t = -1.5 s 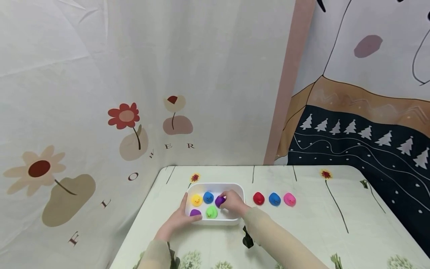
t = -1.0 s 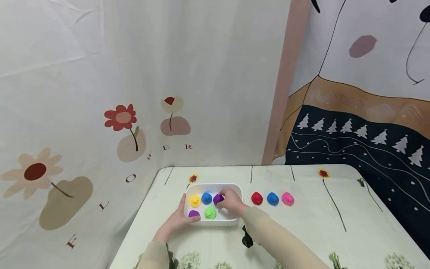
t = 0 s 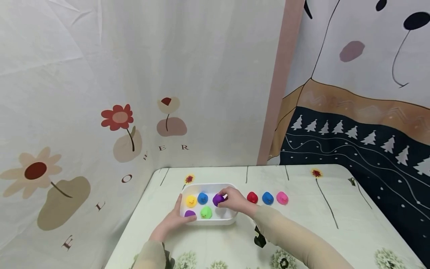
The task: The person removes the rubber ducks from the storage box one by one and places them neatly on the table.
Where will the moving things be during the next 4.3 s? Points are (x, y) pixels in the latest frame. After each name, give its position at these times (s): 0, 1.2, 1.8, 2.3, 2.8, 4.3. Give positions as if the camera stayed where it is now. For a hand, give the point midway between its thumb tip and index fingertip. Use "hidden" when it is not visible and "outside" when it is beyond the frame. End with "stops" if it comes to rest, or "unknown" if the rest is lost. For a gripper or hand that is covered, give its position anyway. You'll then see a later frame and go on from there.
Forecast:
purple rubber duck: (218, 200) (241, 190) (257, 184) (275, 183) (286, 183) (297, 195)
right hand: (212, 203) (235, 193) (252, 185) (271, 184) (282, 185) (295, 197)

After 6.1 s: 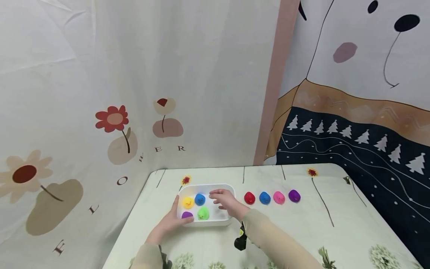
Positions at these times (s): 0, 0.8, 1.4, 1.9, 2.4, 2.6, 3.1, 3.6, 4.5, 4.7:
green rubber duck: (203, 214) (203, 214) (203, 214) (204, 214) (203, 214) (203, 213) (205, 208) (208, 204) (216, 202) (218, 201)
right hand: (204, 196) (196, 209) (195, 214) (195, 215) (195, 212) (195, 211) (197, 206) (201, 204) (209, 203) (213, 202)

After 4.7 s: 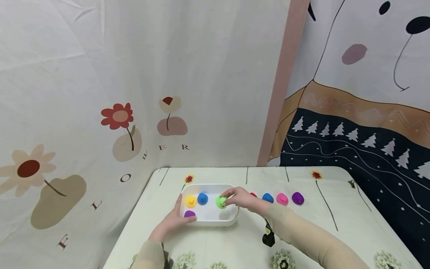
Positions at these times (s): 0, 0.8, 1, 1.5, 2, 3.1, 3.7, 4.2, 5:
green rubber duck: (221, 202) (238, 199) (241, 200) (249, 203) (254, 212) stops
right hand: (215, 202) (232, 199) (235, 199) (243, 202) (247, 211) (248, 214) (248, 208) (236, 199) (211, 200)

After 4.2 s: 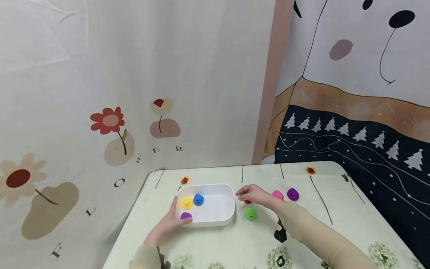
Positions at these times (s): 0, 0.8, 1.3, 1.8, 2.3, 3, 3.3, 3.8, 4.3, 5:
purple rubber duck: (185, 216) (185, 216) (185, 216) (185, 216) (185, 216) (185, 216) (185, 216) (191, 213) (195, 212) (204, 209)
right hand: (232, 198) (206, 200) (193, 207) (183, 211) (179, 217) (180, 220) (180, 221) (184, 214) (188, 212) (199, 211)

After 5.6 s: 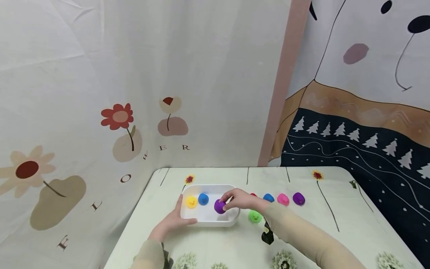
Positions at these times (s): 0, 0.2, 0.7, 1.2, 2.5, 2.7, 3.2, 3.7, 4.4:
purple rubber duck: (220, 206) (225, 204) (239, 202) (250, 204) (269, 214) stops
right hand: (215, 207) (221, 205) (235, 203) (246, 205) (266, 214) (267, 215) (267, 215) (267, 216) (259, 205)

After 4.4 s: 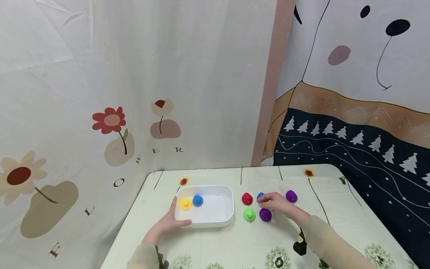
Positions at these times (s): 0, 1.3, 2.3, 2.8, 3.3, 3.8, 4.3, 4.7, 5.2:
blue rubber duck: (198, 200) (198, 200) (198, 201) (198, 201) (198, 202) (199, 203) (207, 201) (212, 199) (218, 198)
right hand: (253, 204) (200, 192) (191, 200) (192, 203) (192, 204) (194, 203) (201, 202) (206, 200) (212, 199)

